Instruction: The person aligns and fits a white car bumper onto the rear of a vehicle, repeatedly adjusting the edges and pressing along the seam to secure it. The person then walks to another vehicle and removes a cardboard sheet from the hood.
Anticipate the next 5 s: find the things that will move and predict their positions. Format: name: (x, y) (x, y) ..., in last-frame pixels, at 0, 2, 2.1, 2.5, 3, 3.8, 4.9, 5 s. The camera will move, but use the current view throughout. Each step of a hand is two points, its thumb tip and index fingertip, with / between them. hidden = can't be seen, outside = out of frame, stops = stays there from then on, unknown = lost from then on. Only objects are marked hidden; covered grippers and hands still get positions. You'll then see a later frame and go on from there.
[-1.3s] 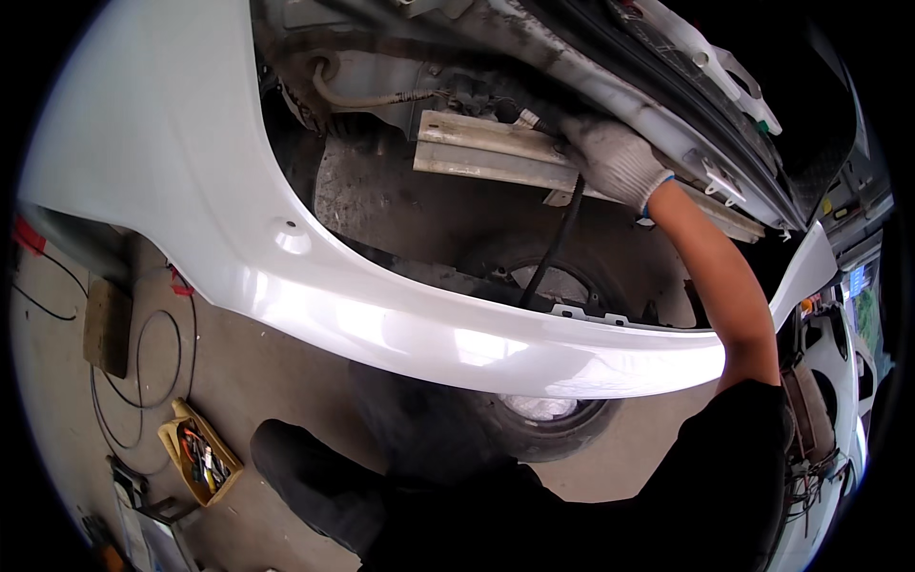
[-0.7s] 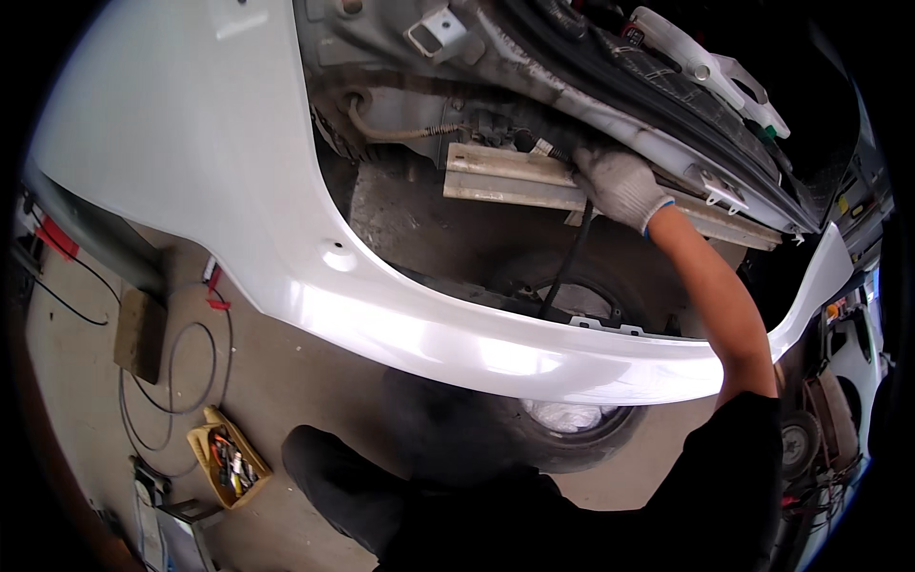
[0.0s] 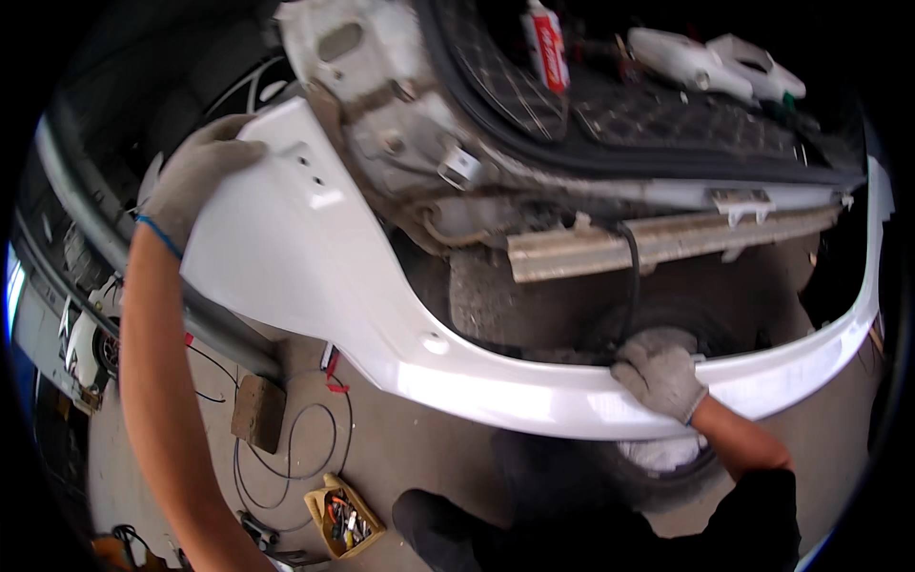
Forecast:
white rear car bumper: (572, 402) (361, 279) (357, 283) (332, 262) (710, 278) (724, 383) (812, 335) (807, 338)
left hand: (265, 149)/(264, 126) (281, 180)/(305, 151) (276, 185)/(301, 154) (243, 236)/(269, 195) (279, 200)/(277, 153) (577, 402)/(557, 394) (700, 419)/(683, 430) (683, 415)/(670, 426)
right hand: (619, 374)/(625, 368) (471, 108)/(492, 139) (470, 107)/(493, 139) (453, 114)/(483, 121) (684, 450)/(689, 443) unknown

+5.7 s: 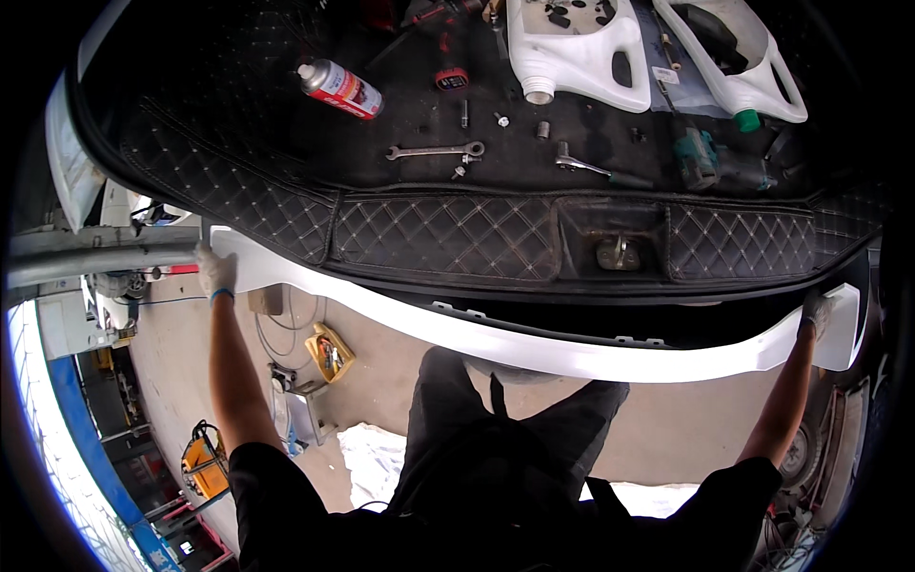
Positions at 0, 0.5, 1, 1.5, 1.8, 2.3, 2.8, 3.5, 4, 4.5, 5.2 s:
white rear car bumper: (532, 352) (539, 367) (536, 399) (545, 451) (534, 459) (564, 424) (652, 421) (698, 390) (698, 369) (707, 354) (709, 332)
left hand: (234, 247)/(208, 233) (221, 276)/(210, 275) (195, 295)/(186, 295) (161, 288)/(154, 286) (146, 295)/(141, 292) (154, 278)/(147, 278) (169, 268)/(159, 263) (160, 242)/(154, 235) (168, 231)/(151, 227) (173, 228)/(162, 227) (168, 231)/(160, 229)
right hand: (819, 296)/(829, 308) (821, 334)/(812, 351) (845, 337)/(837, 356) unknown

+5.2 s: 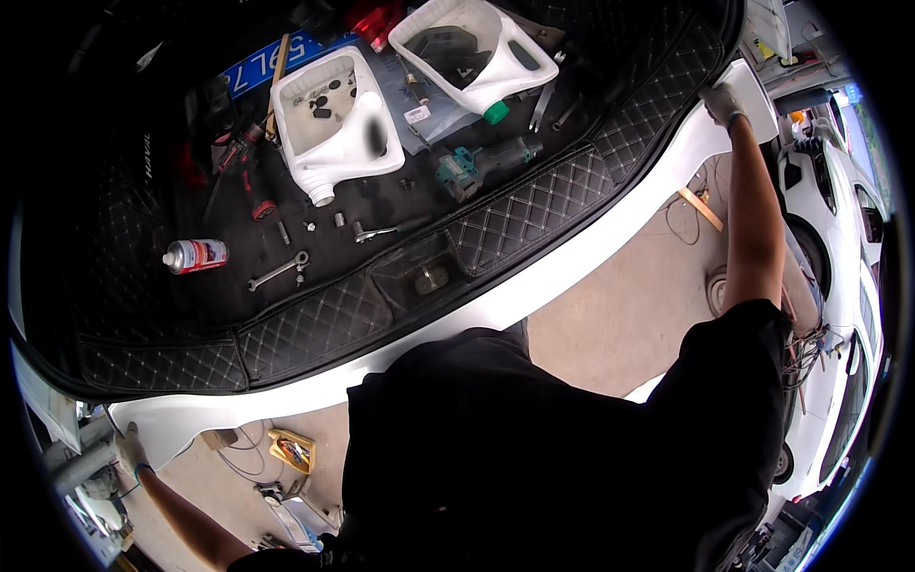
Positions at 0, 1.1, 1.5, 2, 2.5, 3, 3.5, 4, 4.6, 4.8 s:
white rear car bumper: (479, 313) (466, 311) (481, 306) (475, 293) (462, 296) (469, 296) (501, 267) (577, 269) (760, 164) (761, 164)
left hand: (128, 427)/(120, 429) (309, 379)/(300, 379) (346, 360)/(340, 361) (439, 300)/(441, 234) (435, 293)/(440, 230) (439, 294)/(438, 232) (429, 304)/(412, 250) (434, 306)/(413, 257) (668, 125)/(667, 98) (711, 68)/(711, 49)
right hand: (692, 84)/(702, 102) (713, 83)/(711, 72) (657, 154)/(665, 157) (559, 276)/(538, 278) (563, 279)/(544, 274) (557, 256)/(550, 255) (733, 142)/(731, 139) (739, 107)/(743, 91) (749, 121)/(737, 99) (739, 107)/(738, 98)

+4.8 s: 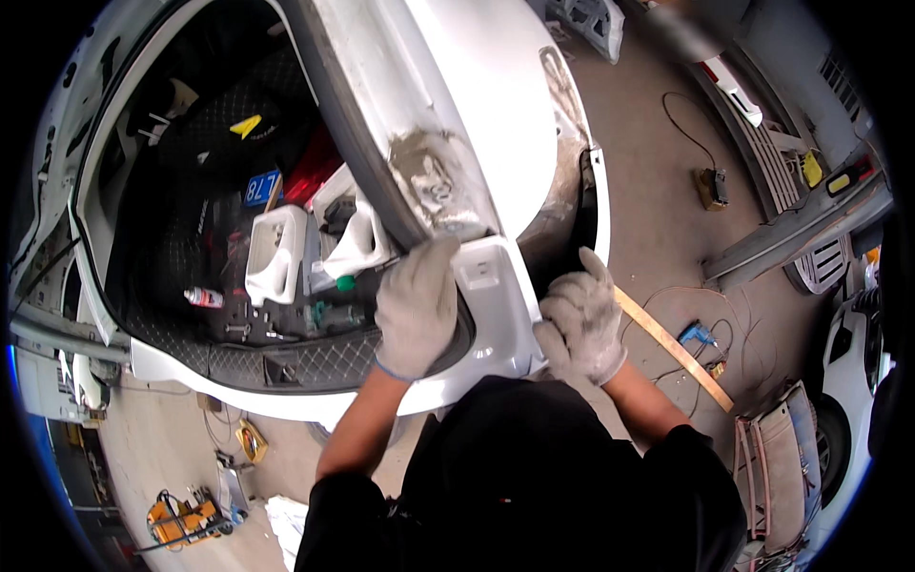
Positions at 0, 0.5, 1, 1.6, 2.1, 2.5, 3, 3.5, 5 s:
white rear car bumper: (307, 408) (317, 412) (326, 402) (390, 333) (579, 217) (566, 218) (566, 219) (591, 179) (596, 186)
left hand: (448, 273)/(451, 244) (455, 264)/(455, 240) (467, 265)/(486, 228) (517, 270)/(508, 245) (585, 247)/(572, 201) (589, 238)/(569, 190) (581, 230)/(564, 185) (578, 233)/(567, 186) (593, 238)/(565, 211)
right hand: (544, 322)/(547, 307) (548, 196)/(554, 186) (545, 242)/(541, 206) (624, 137)/(615, 125) (566, 114)/(560, 118) (555, 128)/(549, 126) (553, 129)/(546, 131) (563, 114)/(561, 125) (597, 115)/(595, 100)

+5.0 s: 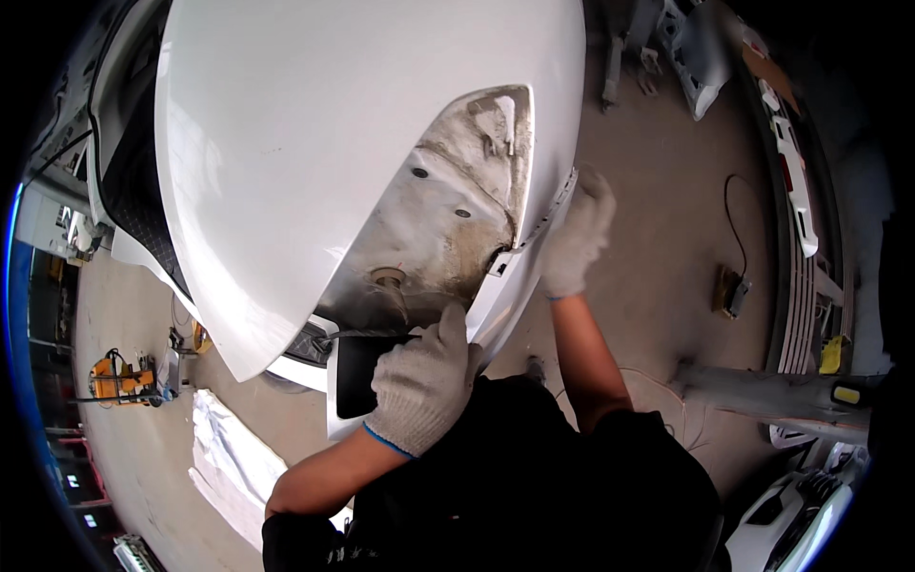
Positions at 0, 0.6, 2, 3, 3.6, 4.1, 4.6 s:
white rear car bumper: (512, 293) (504, 288) (254, 438) (518, 287) (519, 300) (521, 305) (532, 280)
left hand: (469, 353)/(449, 310) (468, 356)/(451, 331) (444, 408)/(416, 395) (472, 339)/(440, 321) (473, 340)/(448, 319) (482, 305)/(472, 271) (483, 302)/(467, 270)
right hand: (577, 197)/(588, 174) (572, 191)/(586, 162) (551, 226)/(552, 183) (592, 199)/(600, 178) (535, 212)/(550, 177) (520, 214)/(534, 176) (602, 198)/(612, 176)

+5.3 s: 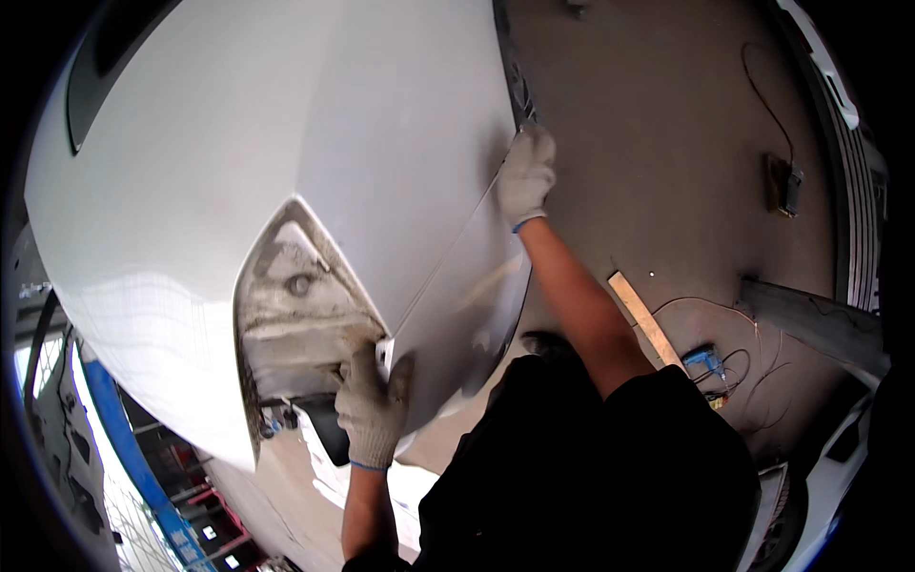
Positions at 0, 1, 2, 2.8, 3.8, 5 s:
white rear car bumper: (457, 322) (491, 265) (374, 298) stops
left hand: (407, 362)/(373, 346) (379, 379)/(352, 384) (466, 452)/(452, 454) (562, 515)/(570, 512) (401, 507)/(407, 505) (321, 439)/(326, 437)
right hand: (528, 134)/(536, 123) (536, 124)/(543, 134) (579, 273)/(584, 265) (437, 423)/(452, 418) (362, 400)/(373, 395) (309, 416)/(309, 414)

